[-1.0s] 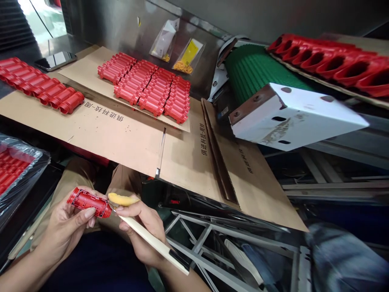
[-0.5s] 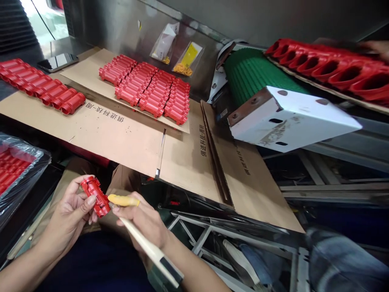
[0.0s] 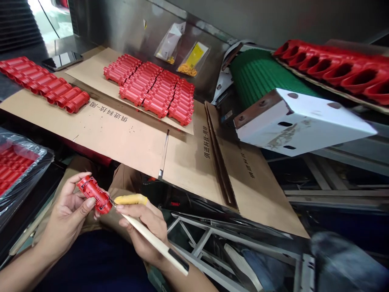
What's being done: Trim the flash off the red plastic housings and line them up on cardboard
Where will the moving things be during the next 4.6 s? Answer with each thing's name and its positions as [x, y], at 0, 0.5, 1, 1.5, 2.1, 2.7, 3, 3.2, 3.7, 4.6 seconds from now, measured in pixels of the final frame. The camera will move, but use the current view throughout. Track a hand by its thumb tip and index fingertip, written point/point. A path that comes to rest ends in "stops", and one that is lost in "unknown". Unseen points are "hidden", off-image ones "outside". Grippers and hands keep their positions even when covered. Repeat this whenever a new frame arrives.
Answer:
cream utility knife: [151, 238] [146, 255] [147, 197] [149, 243] [153, 240] [146, 254] [144, 257] [144, 256] [140, 258] [142, 236]
red plastic housing: [95, 195] [95, 195] [101, 203] [96, 197] [99, 203] [99, 195] [100, 199] [102, 200] [100, 202] [105, 207]
left hand: [98, 194]/[90, 175] [98, 194]/[91, 178] [100, 199]/[99, 177] [95, 194]/[95, 173] [99, 195]/[104, 179] [97, 191]/[99, 172] [97, 194]/[102, 177] [98, 194]/[103, 177] [98, 194]/[104, 178] [106, 204]/[104, 191]
right hand: [121, 219]/[116, 209] [118, 222]/[110, 215] [126, 192]/[123, 189] [119, 224]/[112, 215] [118, 225]/[111, 222] [115, 234]/[108, 225] [110, 235]/[103, 226] [110, 237]/[102, 228] [121, 220]/[110, 215] [118, 216]/[112, 204]

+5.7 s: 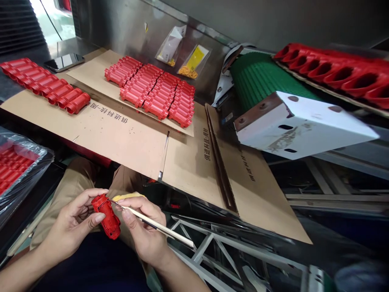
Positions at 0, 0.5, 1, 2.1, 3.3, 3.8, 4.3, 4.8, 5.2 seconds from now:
cream utility knife: [155, 225] [155, 223] [154, 220] [137, 202] [148, 192] [168, 188] [177, 193] [186, 197] [163, 203]
red plastic housing: [107, 216] [107, 216] [107, 215] [108, 212] [103, 206] [108, 198] [84, 106] [86, 107] [87, 107]
red plastic housing: [115, 78] [115, 78] [115, 78] [115, 78] [115, 78] [115, 78] [115, 78] [99, 96] [114, 192]
left hand: [104, 211]/[107, 192] [104, 210]/[108, 192] [106, 210]/[109, 194] [108, 213]/[115, 192] [100, 191]/[114, 188] [109, 180]/[113, 179] [101, 97]/[95, 91] [108, 106]/[108, 103] [109, 193]/[107, 189]
right hand: [123, 211]/[117, 205] [122, 209]/[117, 204] [123, 206]/[116, 203] [118, 204]/[117, 211] [117, 191]/[122, 198] [138, 181]/[133, 181] unknown

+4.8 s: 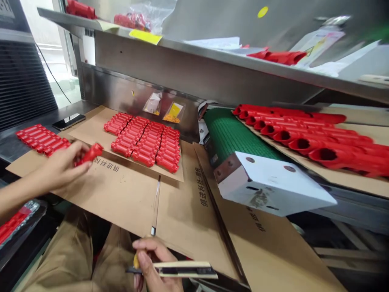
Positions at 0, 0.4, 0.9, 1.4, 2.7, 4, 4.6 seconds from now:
cream utility knife: [173, 269] [150, 279] outside outside outside outside outside
red plastic housing: [90, 155] [96, 261] [88, 270] [81, 265] [81, 266] [77, 266] [78, 269]
left hand: [97, 164]/[98, 159] [89, 265]/[89, 256] [82, 270]/[80, 255] [80, 256]/[84, 238] [80, 256]/[83, 242] [76, 265]/[71, 255] unknown
right hand: [136, 248]/[130, 242] [115, 264]/[116, 275] [100, 291]/outside outside [119, 279]/[115, 270] outside outside/[93, 285]

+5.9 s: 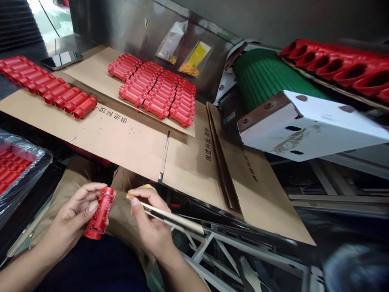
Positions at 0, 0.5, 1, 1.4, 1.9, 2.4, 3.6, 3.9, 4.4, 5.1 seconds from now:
cream utility knife: [165, 215] [152, 243] [147, 246] [148, 247] [148, 255] [151, 229] [150, 247] [153, 251] [147, 264] [153, 232]
red plastic housing: [100, 213] [90, 200] [92, 202] [90, 202] [92, 201] [97, 203] [93, 201] [94, 203] [97, 207] [97, 203]
left hand: [99, 200]/[104, 187] [101, 203]/[100, 193] [104, 204]/[101, 196] [99, 205]/[99, 195] [98, 198]/[94, 182] [98, 195]/[100, 179] [92, 193]/[95, 174] [93, 195]/[97, 175] [97, 193]/[104, 181] [95, 196]/[98, 179]
right hand: [131, 198]/[126, 196] [122, 216]/[116, 206] [114, 224]/[109, 212] [115, 220]/[110, 215] [118, 222]/[111, 217] [116, 215]/[113, 210] [115, 227]/[108, 218] [117, 228]/[109, 220] [113, 229]/[105, 226] [121, 209]/[117, 203]

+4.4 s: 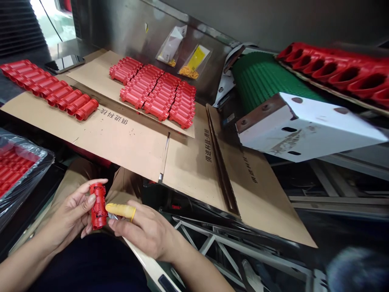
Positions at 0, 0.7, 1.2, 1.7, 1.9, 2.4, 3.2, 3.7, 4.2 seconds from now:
cream utility knife: [148, 263] [153, 231] [144, 248] [146, 250] [165, 228] [173, 221] [156, 234] [154, 241] [154, 242]
red plastic housing: [98, 206] [99, 202] [97, 200] [97, 200] [99, 199] [117, 169] [115, 208] [113, 213] [112, 214]
left hand: [99, 192]/[106, 181] [97, 195]/[100, 178] [98, 197]/[93, 179] [97, 193]/[97, 179] [96, 193]/[98, 177] [118, 158]/[117, 142] [117, 205]/[108, 190] [115, 209]/[107, 193] [114, 212]/[106, 194]
right hand: [114, 227]/[107, 225] [122, 208]/[118, 202] [118, 219]/[113, 211] [127, 212]/[121, 205] [143, 198]/[139, 191] [151, 201]/[148, 194] [128, 209]/[123, 199] [127, 215]/[121, 205] [127, 214]/[121, 206]

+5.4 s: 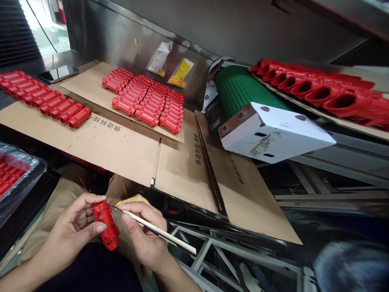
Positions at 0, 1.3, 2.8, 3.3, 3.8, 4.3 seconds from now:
cream utility knife: [155, 229] [147, 244] hidden [175, 207] [148, 219] [150, 226]
red plastic housing: [106, 225] [103, 218] [90, 120] stops
red plastic housing: [112, 84] [112, 84] [113, 82] [98, 144] [107, 206] [109, 211]
left hand: [106, 219]/[104, 201] [103, 217]/[97, 197] [111, 85]/[108, 90] [102, 141]/[102, 132] [98, 209]/[95, 205] [96, 197]/[93, 212]
right hand: [123, 214]/[117, 210] [117, 220]/[113, 210] unknown

